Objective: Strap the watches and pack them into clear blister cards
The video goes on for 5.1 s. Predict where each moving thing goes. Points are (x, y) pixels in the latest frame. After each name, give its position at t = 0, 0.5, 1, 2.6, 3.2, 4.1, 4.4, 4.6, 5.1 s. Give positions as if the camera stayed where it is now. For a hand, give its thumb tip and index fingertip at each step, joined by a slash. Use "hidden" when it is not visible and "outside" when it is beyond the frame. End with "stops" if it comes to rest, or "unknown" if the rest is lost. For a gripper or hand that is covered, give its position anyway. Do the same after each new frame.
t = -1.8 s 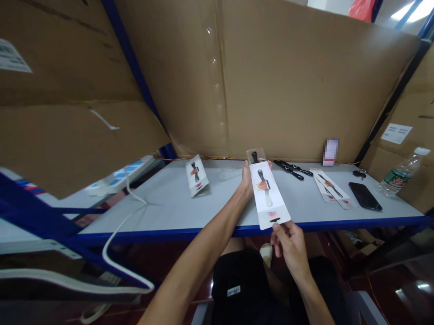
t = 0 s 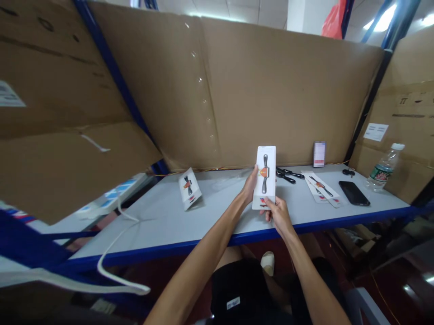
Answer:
packaged black tool with white card: (189, 188) (188, 181) (181, 188) (179, 196) stops
white printed backing card: (265, 177) (259, 181) (218, 208) (197, 191) stops
clear plastic blister: hidden hidden hidden (242, 174) (241, 172) (252, 172) (255, 172) (259, 178) (261, 183)
black two-handled tool: (282, 174) (282, 174) (282, 174) (282, 174) (282, 174) (282, 174) (282, 174) (281, 176) (315, 170)
left hand: (261, 165)/(272, 172) (210, 194)/(197, 177) (183, 203)/(177, 195) (238, 174)/(236, 178) (239, 178)/(234, 179) (251, 160)/(260, 169) (260, 174)/(260, 172) (259, 177)/(261, 173) (254, 169)/(263, 174)
right hand: (263, 196)/(263, 203) (258, 201)/(258, 208) (226, 225)/(231, 233) (282, 203)/(279, 209) (282, 204)/(278, 209) (286, 194)/(282, 198) (287, 182)/(289, 179) (288, 185)/(287, 184) (312, 182)/(311, 185)

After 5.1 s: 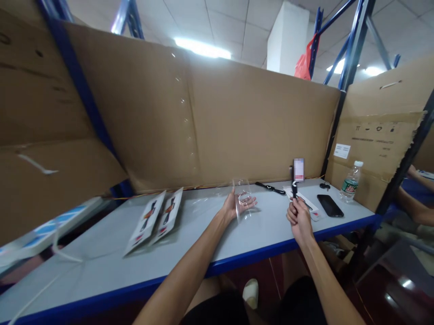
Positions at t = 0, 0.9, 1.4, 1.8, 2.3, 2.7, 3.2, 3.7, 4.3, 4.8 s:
clear plastic blister: (244, 200) (249, 194) (243, 200) (242, 196) (236, 192) (235, 193) (236, 193) (238, 192) (237, 194) (234, 194)
black two-handled tool: (294, 185) (249, 194) (241, 198) (242, 196) (235, 192) (235, 193) (235, 193) (238, 192) (236, 194) (234, 194)
white printed backing card: (309, 206) (309, 206) (309, 206) (298, 199) (285, 223) (268, 249) (269, 246) (272, 238) (264, 248) (260, 247)
left hand: (237, 186)/(246, 190) (244, 189)/(255, 190) (235, 190)/(245, 189) (234, 187)/(244, 188) (224, 185)/(236, 183) (224, 185)/(236, 184) (225, 185)/(238, 182) (228, 183)/(241, 180) (226, 186)/(238, 185) (223, 186)/(235, 184)
right hand: (293, 196)/(292, 199) (250, 212)/(244, 204) (274, 191)/(269, 189) (302, 206)/(309, 203) (293, 245)/(297, 229) (277, 275)/(278, 254) (278, 270)/(276, 254) (283, 256)/(278, 249) (270, 275)/(273, 254) (265, 274)/(268, 252)

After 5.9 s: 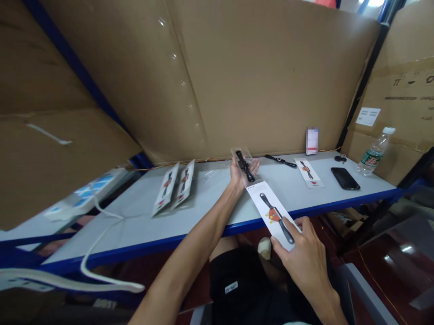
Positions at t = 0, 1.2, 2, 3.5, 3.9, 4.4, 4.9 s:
clear plastic blister: (244, 166) (245, 167) (246, 166) (246, 154) (248, 153) hidden hidden
black two-handled tool: (244, 166) (245, 166) (245, 166) (244, 155) (247, 155) hidden hidden
white printed backing card: (274, 215) (269, 216) (271, 215) (257, 181) (260, 184) (253, 172) (251, 167)
left hand: (233, 157)/(245, 156) (233, 158)/(245, 156) (232, 157)/(247, 155) (239, 157)/(259, 157) stops
right hand: (280, 236)/(281, 218) (274, 236)/(277, 220) (277, 236)/(278, 220) (258, 191)/(264, 184) (273, 209)/(274, 204) (260, 188)/(263, 197) (256, 185)/(259, 194)

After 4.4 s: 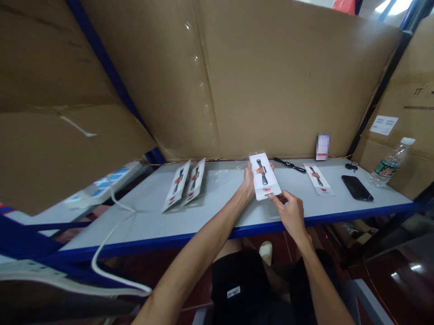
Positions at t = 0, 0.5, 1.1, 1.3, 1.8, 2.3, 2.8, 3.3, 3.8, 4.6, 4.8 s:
white printed backing card: (264, 175) (261, 170) (281, 175) (287, 174) (289, 181) (269, 188) (228, 177) stops
clear plastic blister: hidden hidden hidden hidden (225, 172) (249, 144) (253, 152) (263, 162) (276, 169) (261, 165) (264, 167)
black two-handled tool: (290, 164) (290, 164) (290, 164) (290, 164) (290, 164) (290, 164) (290, 164) (286, 165) (287, 166) (290, 160) (278, 158)
left hand: (253, 160)/(268, 160) (250, 160)/(268, 160) (272, 160)/(280, 168) (282, 166)/(282, 172) (235, 175)/(236, 172) (253, 157)/(249, 150) (245, 146)/(257, 152) (253, 152)/(268, 156) (272, 162)/(277, 167) (258, 157)/(263, 158) (259, 161)/(263, 162)
right hand: (270, 192)/(273, 202) (266, 188)/(268, 197) (283, 190)/(279, 192) (286, 188)/(282, 190) (286, 188)/(281, 191) (274, 195)/(274, 195) (263, 190)/(259, 186) (300, 170)/(298, 170) (298, 172)/(297, 170) (296, 169)/(296, 169) (286, 168)/(286, 168)

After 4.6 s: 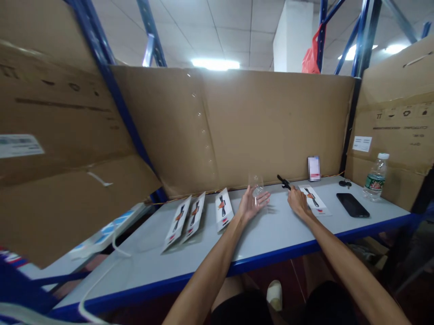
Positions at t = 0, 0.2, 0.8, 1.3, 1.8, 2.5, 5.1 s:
black two-handled tool: (285, 183) (274, 183) (259, 197) (255, 200) stops
white and yellow backing card: (314, 200) (314, 200) (314, 200) (314, 200) (311, 196) (287, 250) (325, 247)
left hand: (253, 185)/(259, 185) (255, 188)/(260, 188) (254, 190)/(264, 191) (249, 193)/(259, 193) (244, 190)/(253, 192) stops
right hand: (291, 192)/(291, 192) (281, 192)/(281, 191) (260, 212)/(260, 201) (282, 195)/(283, 195) (314, 206)/(321, 200) (298, 282)/(299, 257) (340, 264)/(318, 255)

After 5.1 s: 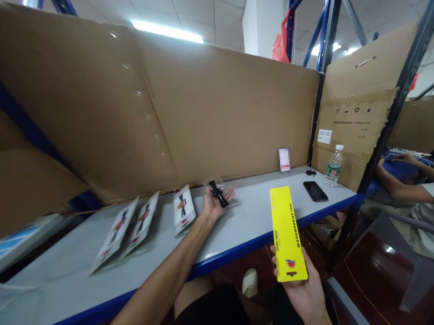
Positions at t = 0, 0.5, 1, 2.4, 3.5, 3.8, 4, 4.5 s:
clear plastic blister: (220, 194) (218, 193) (218, 194) (223, 192) (216, 182) hidden hidden hidden
white and yellow backing card: (288, 233) (283, 235) (274, 240) (257, 242) (229, 199) (232, 200) (228, 194) (230, 194)
left hand: (208, 188)/(219, 187) (208, 188)/(221, 186) (207, 188)/(221, 185) (212, 187)/(225, 185) (217, 187)/(234, 184) (222, 183)/(239, 186) (223, 183)/(238, 184) (227, 182)/(240, 186)
right hand: (300, 246)/(283, 241) (296, 247)/(279, 244) (292, 249)/(268, 251) (268, 273)/(270, 254) (229, 209)/(231, 200) (244, 195)/(240, 190) (238, 188)/(235, 186) (238, 200)/(241, 207)

